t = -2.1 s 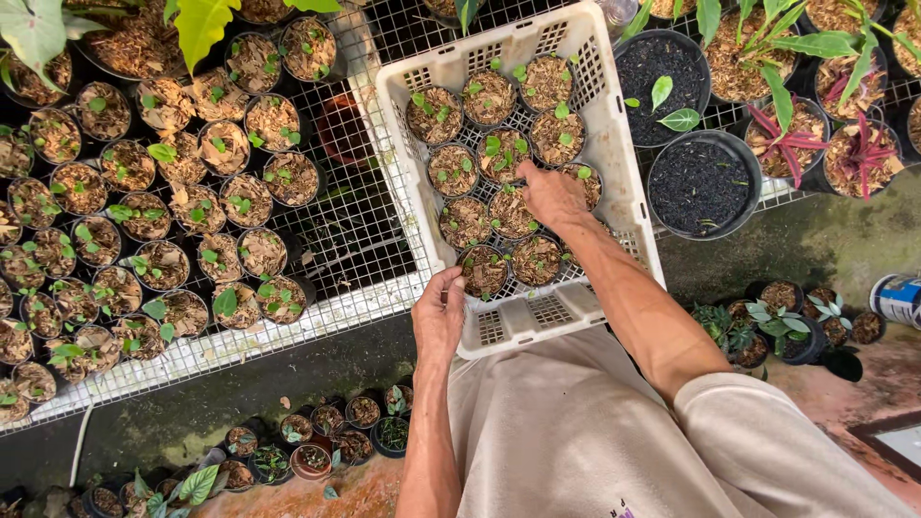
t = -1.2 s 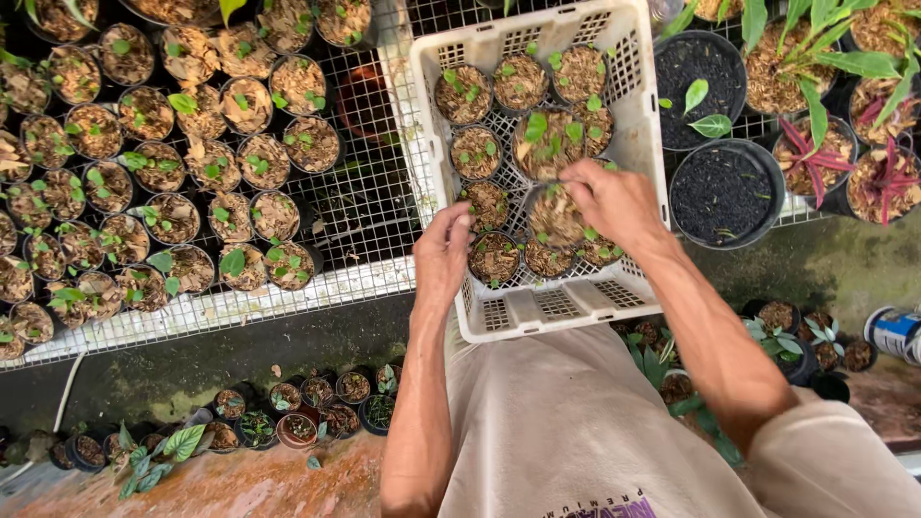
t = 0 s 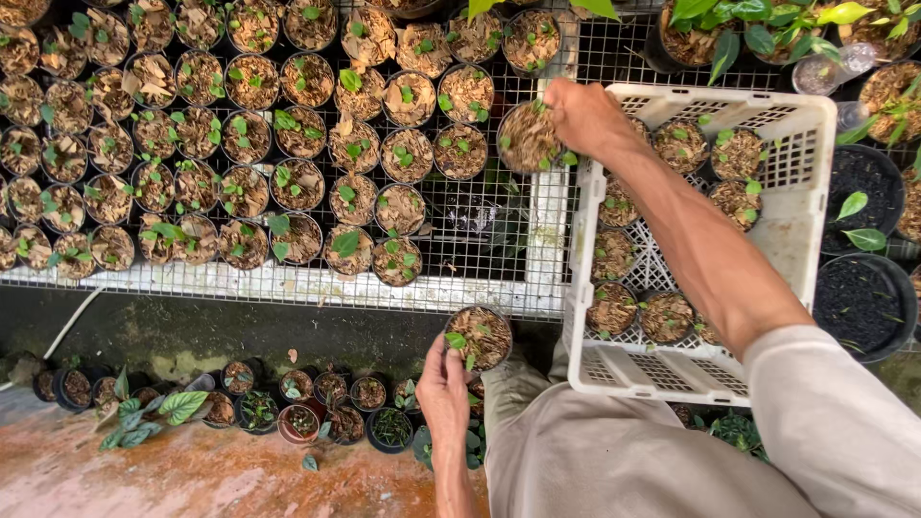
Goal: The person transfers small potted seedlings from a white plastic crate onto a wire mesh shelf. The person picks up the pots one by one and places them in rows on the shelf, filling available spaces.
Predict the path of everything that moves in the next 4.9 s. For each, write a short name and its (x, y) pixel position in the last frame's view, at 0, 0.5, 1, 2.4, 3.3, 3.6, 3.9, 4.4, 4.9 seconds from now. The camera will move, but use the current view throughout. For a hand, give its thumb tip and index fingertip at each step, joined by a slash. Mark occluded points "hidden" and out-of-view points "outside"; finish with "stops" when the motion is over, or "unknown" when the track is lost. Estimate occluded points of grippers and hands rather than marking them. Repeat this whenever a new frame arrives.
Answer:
white plastic crate: (701, 242) (701, 242) (701, 242) (680, 245) (701, 267) stops
small black seedling pot with several leaves: (530, 137) (514, 105) (514, 96) stops
small black seedling pot: (478, 338) (463, 302) (460, 267) (465, 238) stops
small black seedling pot: (612, 309) (612, 309) (612, 309) (612, 309) (612, 309) (612, 309) (593, 328) stops
left hand: (453, 354)/(447, 334) (441, 315)/(436, 303) (443, 283)/(435, 274) (580, 268)/(580, 241) (575, 284)/(561, 257) (566, 315)/(562, 296) (601, 332)/(599, 320) (594, 318)/(591, 307) (586, 317)/(583, 306)
right hand: (569, 116)/(553, 113) (547, 103)/(540, 87) (542, 99)/(544, 87) (806, 315)/(823, 293) (669, 318)/(654, 305) (665, 323)/(641, 314) (627, 319)/(622, 311) (623, 317)/(610, 302) (623, 316)/(612, 302)

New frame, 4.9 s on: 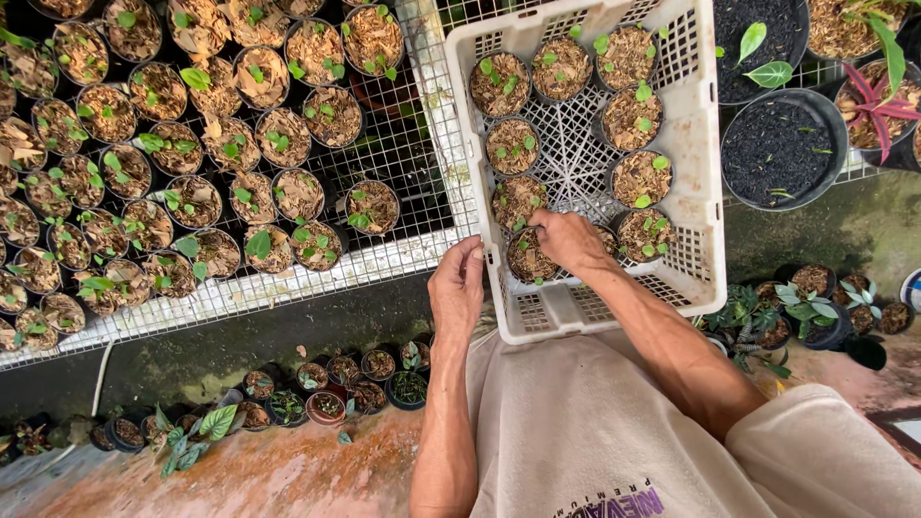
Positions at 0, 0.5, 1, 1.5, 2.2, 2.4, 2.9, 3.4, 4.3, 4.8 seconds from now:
small black seedling pot: (518, 203) (529, 202) (518, 189) (463, 140) outside outside outside outside outside outside
small black seedling pot: (531, 256) (540, 262) (540, 265) (543, 239) (668, 163) (687, 157) (660, 114) (664, 92) outside outside
left hand: (478, 251)/(477, 240) (481, 249)/(480, 236) (495, 211)/(476, 194) (439, 170)/(428, 151) outside outside outside outside (441, 53)/(441, 45) (412, 37)/(405, 47)
right hand: (545, 235)/(533, 224) (553, 241)/(541, 234) (551, 235)/(537, 221) (556, 202)/(539, 191) (708, 140)/(701, 126) (727, 131)/(718, 115) (695, 92)/(692, 75) (698, 71)/(697, 51) outside outside

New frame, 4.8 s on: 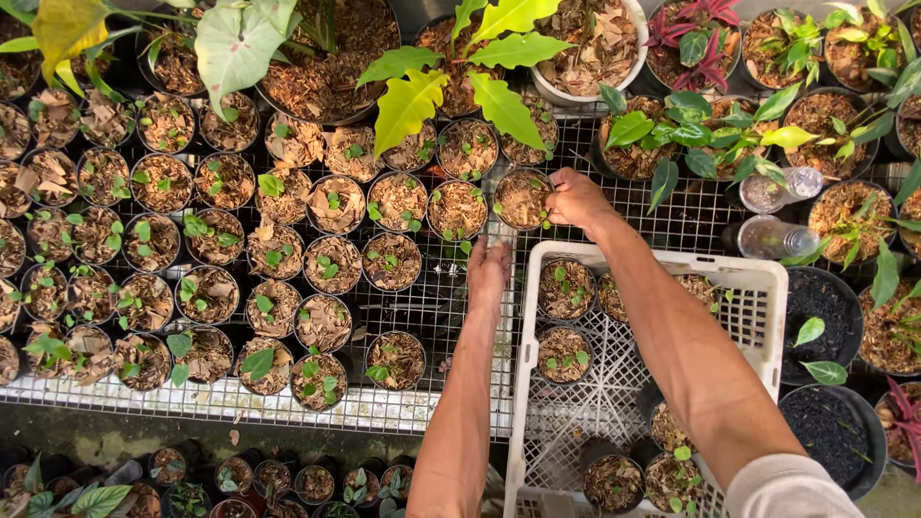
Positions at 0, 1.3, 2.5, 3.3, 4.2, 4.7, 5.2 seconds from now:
white plastic crate: (645, 391) (608, 422) (633, 416) (633, 416) (604, 427) (615, 421) (619, 420)
small black seedling pot: (614, 296) (614, 296) (470, 341) (449, 269) stops
left hand: (497, 243)/(483, 236) (531, 401)/(518, 371) (475, 426)/(470, 396) (430, 443)/(431, 421) (509, 458)/(500, 426) (516, 461)/(518, 437) (523, 467)/(522, 443)
right hand: (546, 202)/(547, 180) (676, 430)/(668, 407) (499, 326)/(500, 333) (474, 266)/(466, 252) (773, 507)/(788, 486) outside outside/(658, 509)

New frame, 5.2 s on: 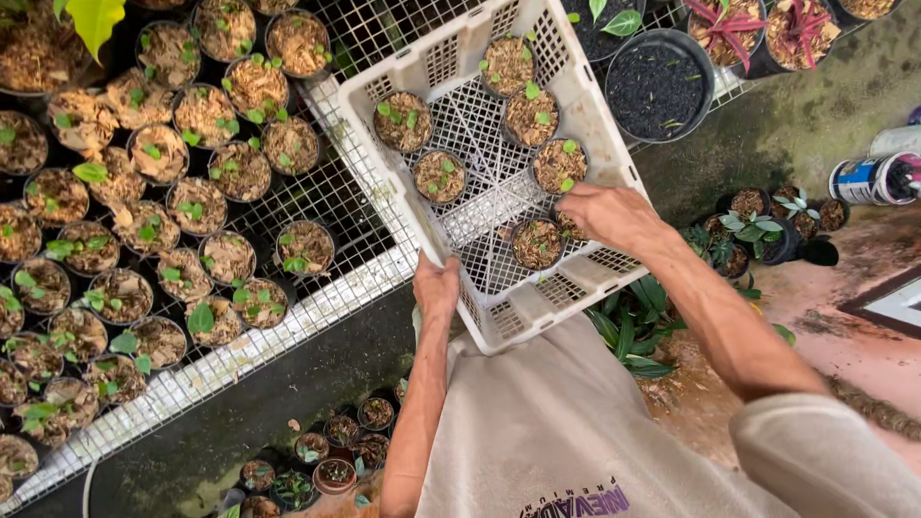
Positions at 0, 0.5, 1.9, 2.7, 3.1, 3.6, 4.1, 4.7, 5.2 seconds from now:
white plastic crate: (501, 173) (501, 168) (521, 173) (515, 166) (499, 189) (489, 194) (499, 191) (501, 199) (510, 206)
small black seedling pot: (537, 243) (535, 242) outside outside (341, 14) stops
small black seedling pot: (508, 66) (508, 66) (508, 66) (508, 66) (508, 66) (508, 66) (508, 66) (508, 66) (505, 93)
left hand: (453, 263)/(444, 249) (457, 259)/(442, 252) (455, 262)/(441, 245) (453, 260)/(438, 241) (435, 265)/(427, 256) (432, 273)/(418, 257) (436, 272)/(433, 259) (446, 266)/(420, 251) (447, 265)/(421, 252)
right hand: (578, 218)/(562, 212) (560, 224)/(532, 217) outside outside (459, 26)/(458, 19) (575, 135)/(573, 123) (622, 199)/(634, 176) (517, 125)/(512, 121) (498, 134)/(504, 115)

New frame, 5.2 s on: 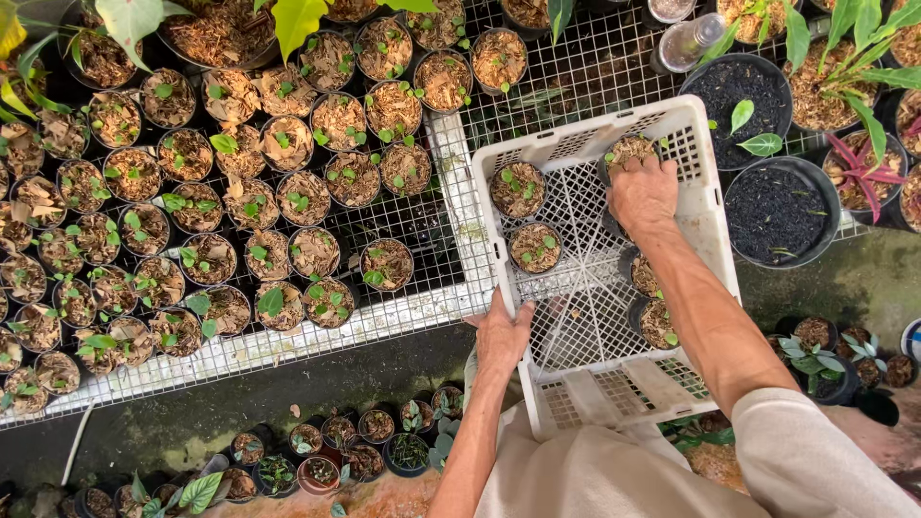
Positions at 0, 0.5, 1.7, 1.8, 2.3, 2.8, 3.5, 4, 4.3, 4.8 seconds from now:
white plastic crate: (607, 270) (600, 273) (616, 266) (617, 265) (624, 263) (622, 267) (610, 269) (588, 254) (583, 246) (596, 240)
small black seedling pot: (630, 160) (625, 165) (550, 80) (504, 80) (455, 127) (445, 115) (446, 135) stops
left hand: (529, 308)/(504, 286) (521, 312)/(513, 297) (522, 310)/(517, 290) (519, 311)/(513, 282) (522, 313)/(508, 277) (521, 312)/(504, 273) (513, 310)/(506, 282) (502, 306)/(503, 289) (511, 298)/(500, 286) (499, 312)/(475, 292)
right hand: (612, 196)/(623, 180) (607, 194)/(613, 185) (589, 129)/(587, 125) (548, 105)/(544, 105) (488, 127)/(482, 133) (477, 122)/(471, 126) (531, 81)/(533, 68) (696, 136)/(698, 131) (716, 188)/(715, 183) (669, 253)/(664, 242)

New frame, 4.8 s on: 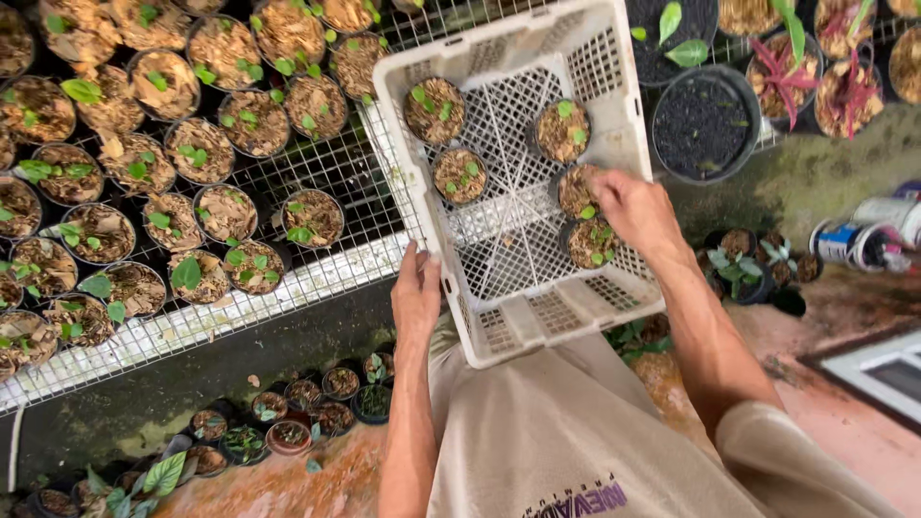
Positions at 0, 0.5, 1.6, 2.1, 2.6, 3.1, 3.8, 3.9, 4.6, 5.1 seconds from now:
small black seedling pot: (312, 219) (312, 219) (312, 219) (336, 205) (333, 236) (311, 243) (301, 248) stops
small black seedling pot: (591, 243) (585, 255) (590, 269) (564, 219) (304, 169) (286, 182) (284, 191) stops
left hand: (434, 256)/(410, 238) (509, 281)/(510, 260) (413, 271)/(412, 253) (341, 237)/(327, 234) (331, 262)/(327, 252) (308, 268)/(305, 258) (308, 294)/(302, 291) (295, 306)/(292, 302) (311, 314)/(312, 304) (361, 339)/(363, 330)
right hand: (599, 186)/(594, 175) (615, 255)/(605, 240) (611, 249)/(607, 242) (604, 208)/(589, 181) (331, 157)/(311, 134) (307, 179)/(302, 159) (311, 205)/(315, 194) (321, 217)/(327, 210) (337, 244)/(338, 230) (464, 235)/(458, 222)

